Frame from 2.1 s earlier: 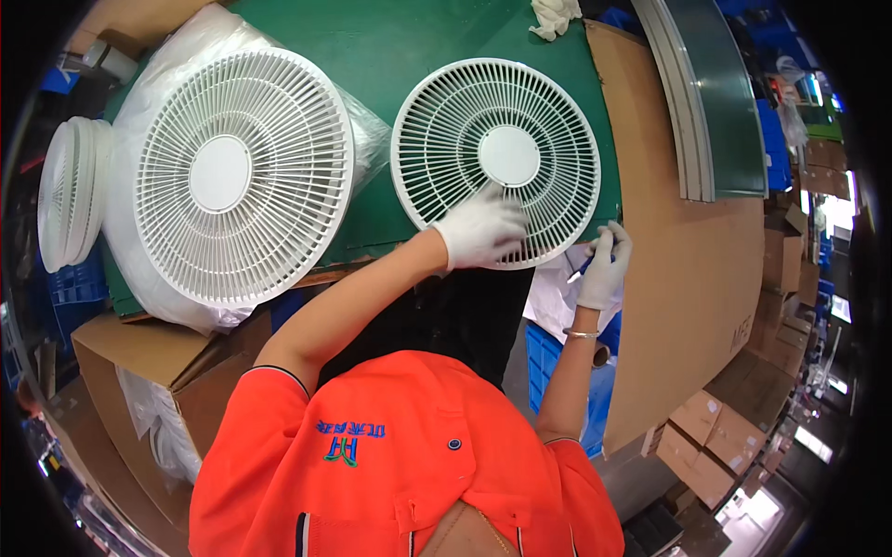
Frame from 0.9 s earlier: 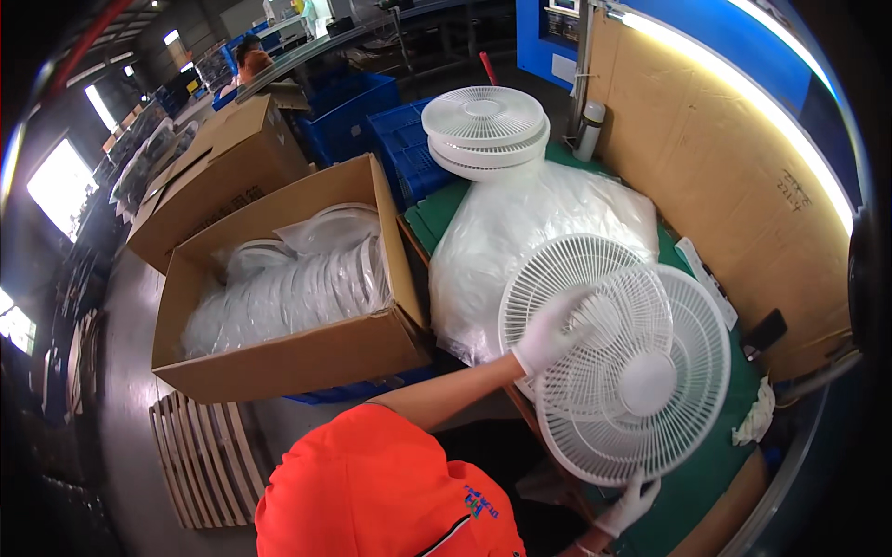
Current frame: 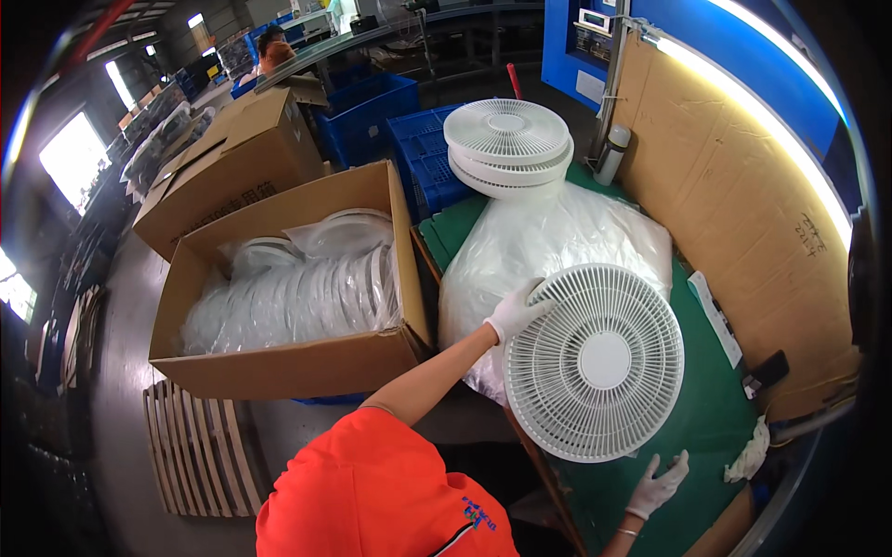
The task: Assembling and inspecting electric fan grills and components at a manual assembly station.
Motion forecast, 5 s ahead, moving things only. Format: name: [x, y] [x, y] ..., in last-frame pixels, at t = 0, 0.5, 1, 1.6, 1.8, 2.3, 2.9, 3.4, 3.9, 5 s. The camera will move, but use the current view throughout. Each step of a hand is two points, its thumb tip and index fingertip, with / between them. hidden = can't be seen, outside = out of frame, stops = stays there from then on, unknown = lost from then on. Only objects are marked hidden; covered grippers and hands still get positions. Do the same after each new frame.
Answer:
white fan grill stack: [595, 362] [595, 362] [597, 362] [604, 368] [627, 380] [691, 491] [678, 512] [679, 508] [692, 508] [680, 511]
left hand: [552, 307]/[542, 282] [552, 306]/[541, 283] [556, 304]/[547, 284] [563, 305]/[559, 280] [583, 321]/[580, 282] [658, 468]/[696, 385] [666, 490]/[710, 422] [685, 478]/[730, 413] [694, 470]/[725, 406] [692, 452]/[717, 405]
right hand: [658, 459]/[683, 452] [692, 424]/[705, 412] [655, 420]/[658, 407] [658, 433]/[663, 419] [670, 462]/[679, 446] outside outside outside outside outside

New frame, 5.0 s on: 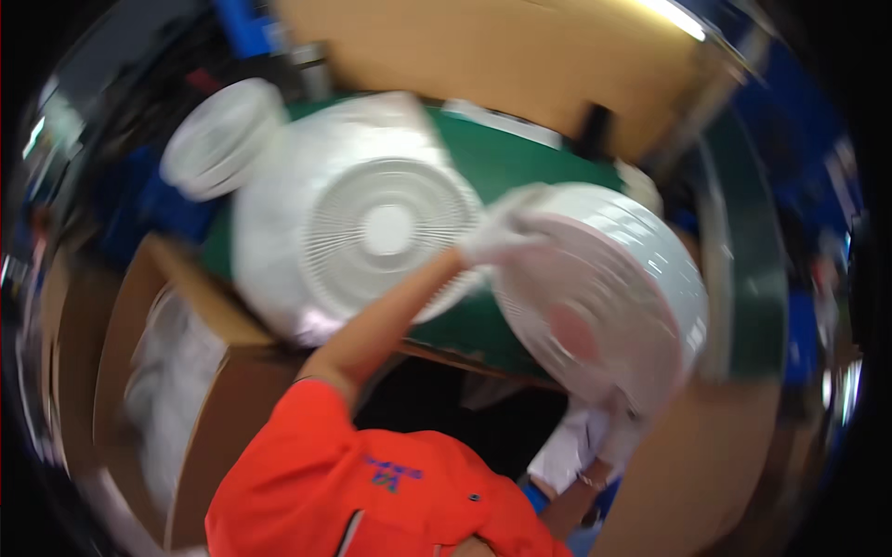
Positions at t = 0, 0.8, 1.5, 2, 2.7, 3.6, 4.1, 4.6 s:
white fan grill stack: [599, 299] [615, 315] [619, 328] [607, 318] [614, 306] [633, 326] [620, 320] [620, 309]
left hand: [549, 245]/[543, 190] [581, 283]/[597, 198] [613, 295]/[645, 235] [613, 299]/[640, 229] [599, 302]/[629, 227] [603, 299]/[651, 226] [601, 289]/[639, 215] [584, 268]/[588, 194]
right hand: [618, 392]/[640, 388] [608, 404]/[661, 394] [709, 342]/[710, 316] [698, 327]/[712, 298] [677, 311]/[703, 270] [699, 332]/[702, 294] [623, 413]/[671, 376] [605, 404]/[626, 391]

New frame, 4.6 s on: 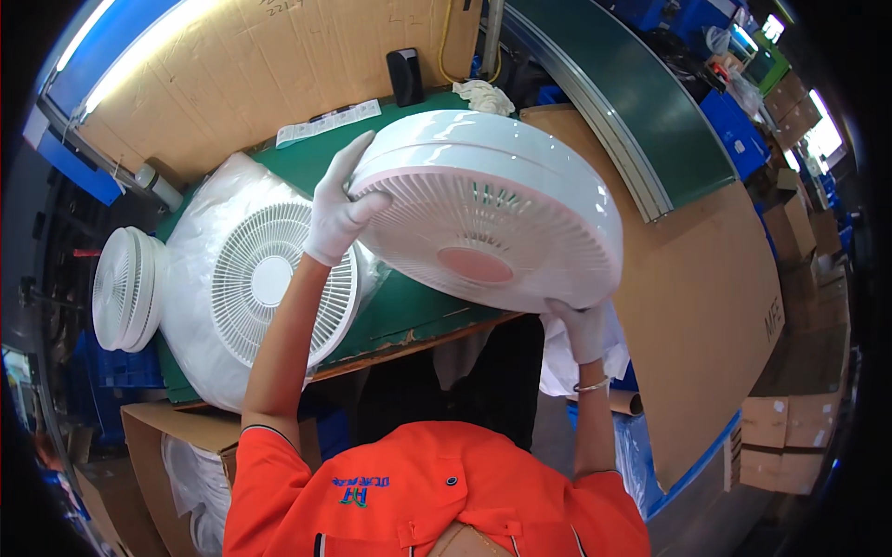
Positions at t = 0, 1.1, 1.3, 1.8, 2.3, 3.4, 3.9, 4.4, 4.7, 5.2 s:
white fan grill stack: [485, 213] [473, 193] [484, 188] [464, 187] [489, 193] [460, 185] [450, 205] [442, 192] [469, 203] [605, 279]
left hand: [399, 207]/[376, 139] [367, 196]/[352, 141] [363, 194]/[350, 151] [348, 185]/[331, 135] [365, 200]/[351, 152] [315, 209]/[322, 185] [297, 214]/[316, 191] [291, 198]/[311, 176] [319, 200]/[360, 191] [485, 227]/[485, 228]
right hand: [546, 302]/[561, 277] [514, 288]/[557, 253] [541, 283]/[584, 245] [499, 283]/[540, 248] [544, 281]/[596, 240] [514, 281]/[548, 248] [500, 280]/[556, 240] [486, 275]/[532, 244] [519, 293]/[582, 245] [624, 337]/[626, 322]

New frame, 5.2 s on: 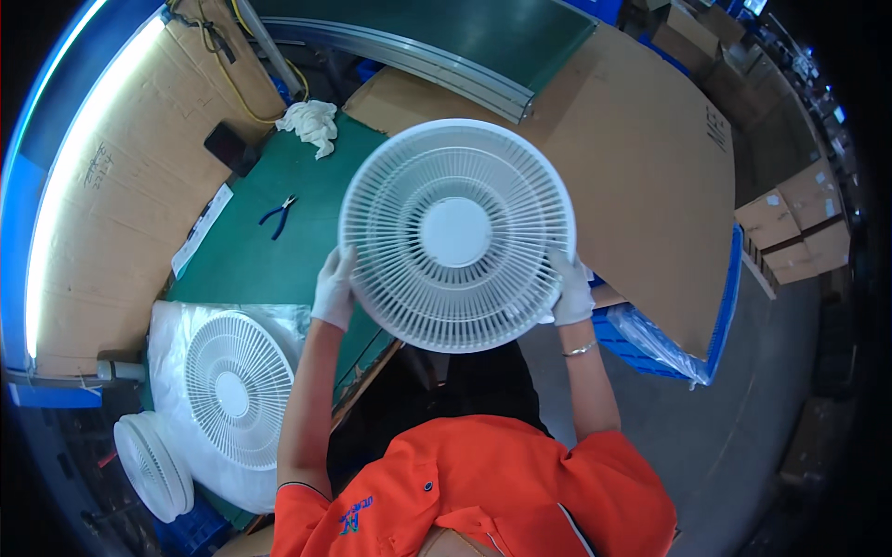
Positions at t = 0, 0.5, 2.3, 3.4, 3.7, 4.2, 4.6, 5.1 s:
white fan grill stack: [457, 235] [576, 244] [696, 176] [616, 209] stops
white fan grill stack: [240, 390] [240, 390] [240, 390] [244, 397] [238, 399] [206, 374] [222, 361] [204, 378]
left hand: [349, 246]/[357, 242] [496, 241]/[489, 238] [444, 335]/[447, 324] [214, 425]/[222, 424] [210, 429]/[217, 426] [187, 415]/[168, 401] [195, 410]/[169, 368] [174, 408]/[149, 365]
right hand: [550, 256]/[546, 237] [645, 295]/[637, 281] [716, 238]/[724, 248] [269, 328]/[270, 320] [271, 333]/[269, 321] [330, 310]/[330, 279] [359, 331]/[373, 255] [338, 345]/[343, 269]

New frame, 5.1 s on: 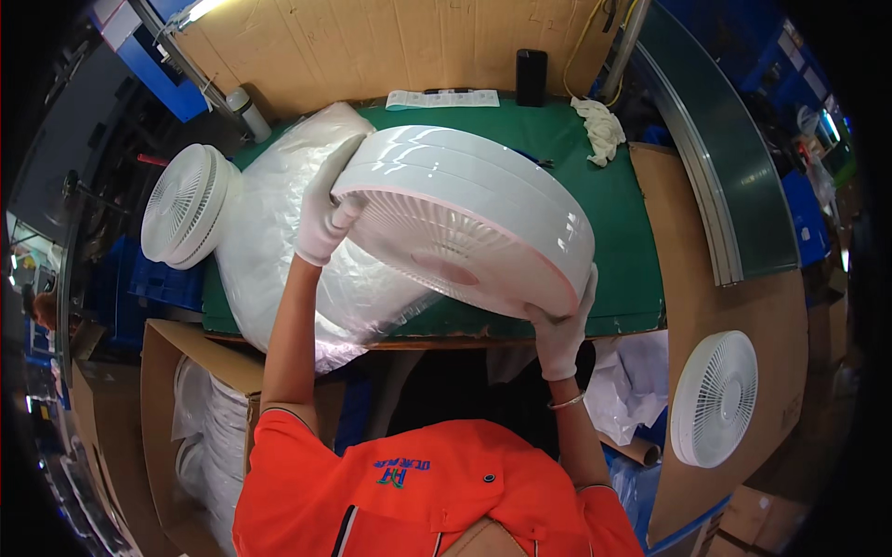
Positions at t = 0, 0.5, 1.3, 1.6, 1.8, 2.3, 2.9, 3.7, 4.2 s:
white fan grill stack: [463, 223] [435, 213] [423, 210] [434, 215] [444, 213] [441, 222] [443, 205] [447, 212] [436, 216]
left hand: [367, 202]/[355, 140] [327, 178]/[329, 132] [298, 172]/[316, 135] [304, 195]/[317, 142] [346, 204]/[349, 139] [323, 194]/[358, 132] [338, 192]/[358, 130] [368, 236]/[339, 142] [345, 237]/[318, 157]
right hand: [526, 306]/[591, 266] [496, 302]/[554, 256] [486, 297]/[541, 252] [523, 286]/[571, 233] [525, 279]/[572, 233] [518, 314]/[560, 287] [559, 257]/[572, 217] [529, 270]/[577, 212] [510, 284]/[566, 235]

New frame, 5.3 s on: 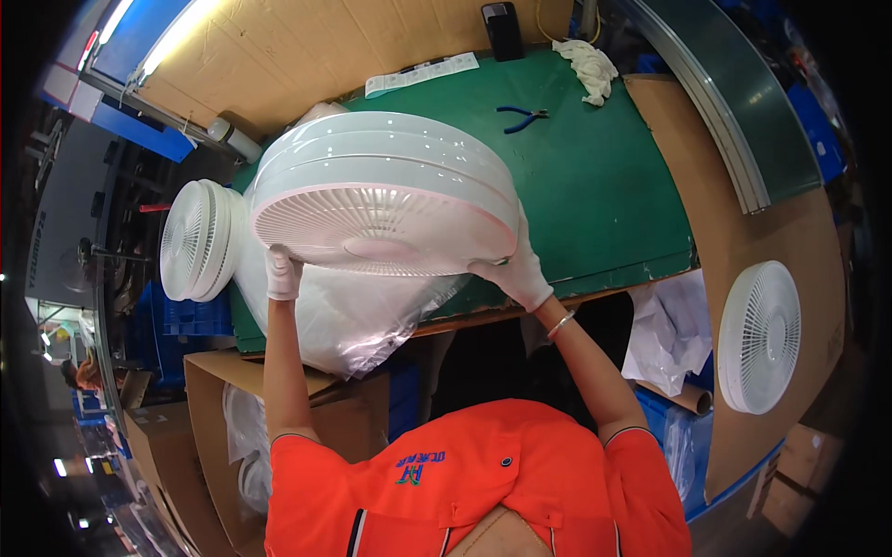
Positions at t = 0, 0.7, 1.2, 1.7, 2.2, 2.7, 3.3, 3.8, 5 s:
white fan grill stack: [385, 196] [335, 221] [271, 233] [540, 108] [769, 332] [758, 384] [764, 340] [769, 345] [772, 339]
left hand: [272, 252]/[285, 215] [237, 265]/[261, 233] [259, 226]/[251, 205] [338, 63]/[368, 63] [774, 246]/[777, 209] [745, 325]/[741, 288] [754, 283]/[748, 272] [764, 284]/[754, 274] [770, 270]/[764, 258]
right hand: [471, 266]/[515, 195] [427, 278]/[462, 207] [373, 278]/[422, 196] [599, 257]/[644, 226] [709, 400]/[717, 388] [725, 413]/[726, 397] [727, 434]/[729, 434] [750, 415]/[749, 418] [762, 404]/[762, 407]

